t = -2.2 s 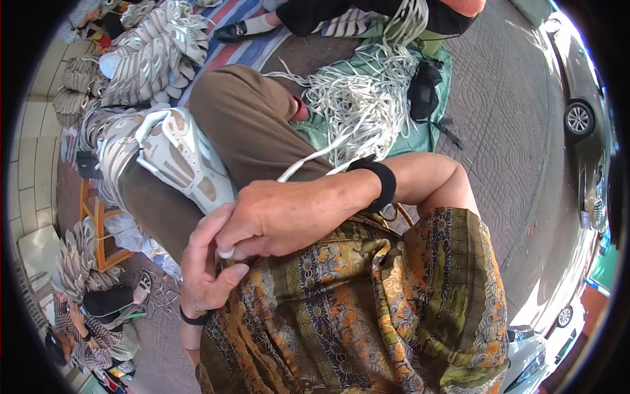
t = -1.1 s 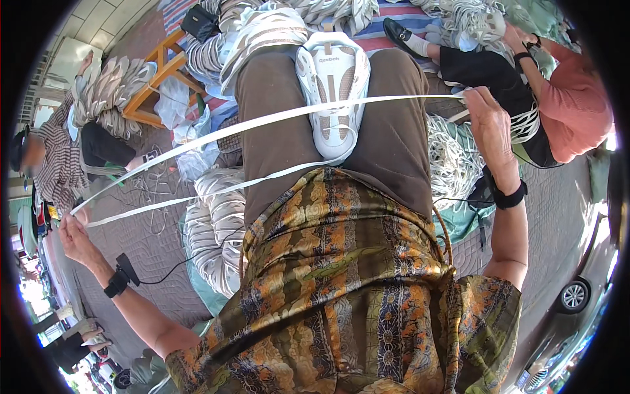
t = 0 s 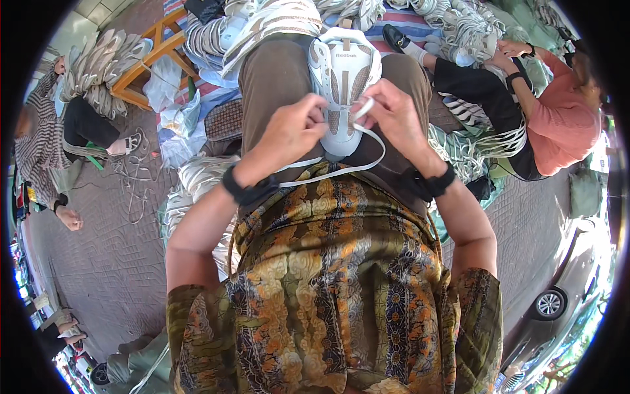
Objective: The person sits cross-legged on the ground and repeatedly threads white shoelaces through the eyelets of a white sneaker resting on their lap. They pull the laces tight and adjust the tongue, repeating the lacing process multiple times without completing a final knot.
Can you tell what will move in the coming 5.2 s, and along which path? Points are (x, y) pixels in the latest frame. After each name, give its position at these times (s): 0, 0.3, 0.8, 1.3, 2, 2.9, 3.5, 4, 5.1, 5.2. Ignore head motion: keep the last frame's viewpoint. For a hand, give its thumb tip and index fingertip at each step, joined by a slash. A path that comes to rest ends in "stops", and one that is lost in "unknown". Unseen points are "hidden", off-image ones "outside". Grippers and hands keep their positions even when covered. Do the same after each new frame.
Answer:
left hand: (327, 127)/(324, 110) (336, 135)/(329, 120) (334, 138)/(329, 125) (335, 137)/(331, 122) (335, 135)/(334, 122) (335, 136)/(334, 122) (334, 135)/(339, 119) (336, 137)/(332, 124) (334, 108)/(333, 101) (336, 108)/(335, 102)
right hand: (367, 100)/(364, 100) (363, 107)/(361, 104) (366, 107)/(362, 104) (357, 106)/(361, 105) (360, 107)/(363, 104) (361, 106)/(363, 102) (363, 103)/(361, 99) (355, 110)/(352, 101) (357, 107)/(358, 97) (358, 115)/(356, 106)

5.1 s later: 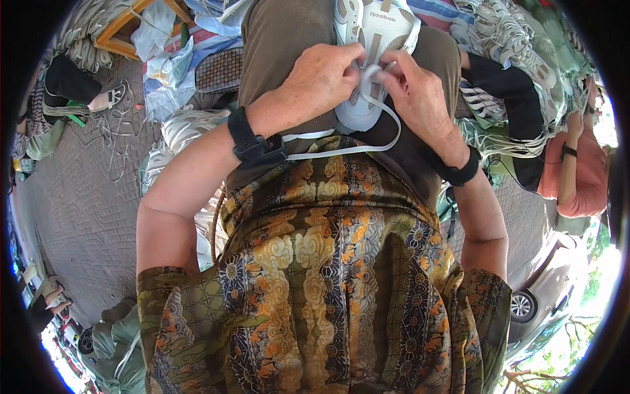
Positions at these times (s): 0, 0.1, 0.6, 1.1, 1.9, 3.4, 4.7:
white shoelace: (349, 150) (350, 150) (345, 151) (339, 151) (373, 71) stops
left hand: (357, 72)/(356, 64) (358, 72)/(358, 65) (355, 66)/(351, 62) (357, 72)/(350, 67) (145, 61)/(149, 54) (292, 66)/(311, 55) (57, 182)/(54, 176)
right hand: (383, 76)/(386, 65) (384, 86)/(383, 75) (385, 104)/(382, 96) (383, 118)/(383, 107) (454, 211)/(455, 199) (437, 102)/(443, 97) (524, 265)/(528, 260)

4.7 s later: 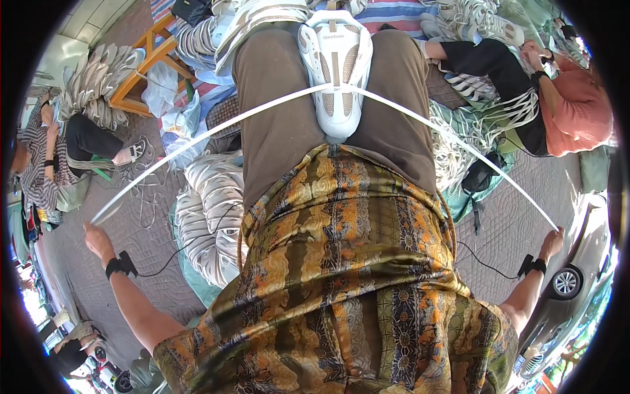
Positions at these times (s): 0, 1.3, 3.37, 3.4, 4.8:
left hand: (91, 226)/(88, 221) (109, 281)/(103, 281) (300, 80)/(309, 78) (303, 79)/(310, 77) (318, 88)/(321, 78)
right hand: (555, 232)/(558, 226) (553, 208)/(554, 203) (360, 87)/(361, 84) stops

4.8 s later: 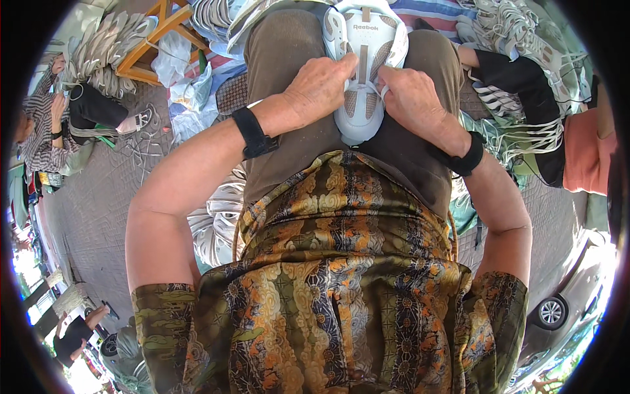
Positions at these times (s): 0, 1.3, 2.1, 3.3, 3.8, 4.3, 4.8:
white shoelace: (361, 87) (363, 90) (367, 86) (318, 108) (324, 94) (319, 94) (356, 85)
white and beige sneaker: (363, 71) (371, 73) (357, 68) (363, 71) (346, 66) (342, 66) (358, 71)
left hand: (341, 80)/(346, 70) (348, 77)/(347, 76) (348, 94)/(349, 79) (351, 85)/(343, 83) (334, 70)/(327, 71) (330, 75)/(319, 74) (345, 71)/(336, 75)
right hand: (389, 88)/(385, 83) (390, 98)/(390, 82) (382, 90)/(384, 82) (376, 64)/(379, 63) (352, 63)/(356, 59) (348, 72)/(351, 64) (372, 66)/(374, 63)

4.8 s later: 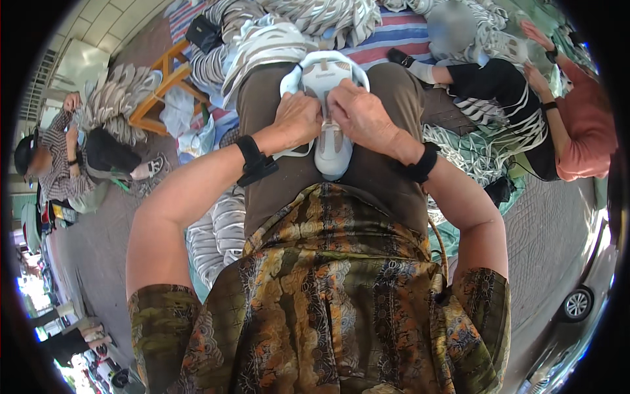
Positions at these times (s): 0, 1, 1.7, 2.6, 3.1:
white shoelace: (327, 126) (330, 130) (322, 128) (317, 127) (299, 132)
left hand: (318, 116)/(311, 120) (316, 99)/(321, 104) (309, 68)/(316, 68) (297, 32)/(308, 39) (158, 16)/(175, 10)
right hand: (335, 108)/(336, 105) (336, 88)/(337, 88) (314, 56)/(314, 59) (327, 90)/(316, 89) (310, 98)/(307, 95)

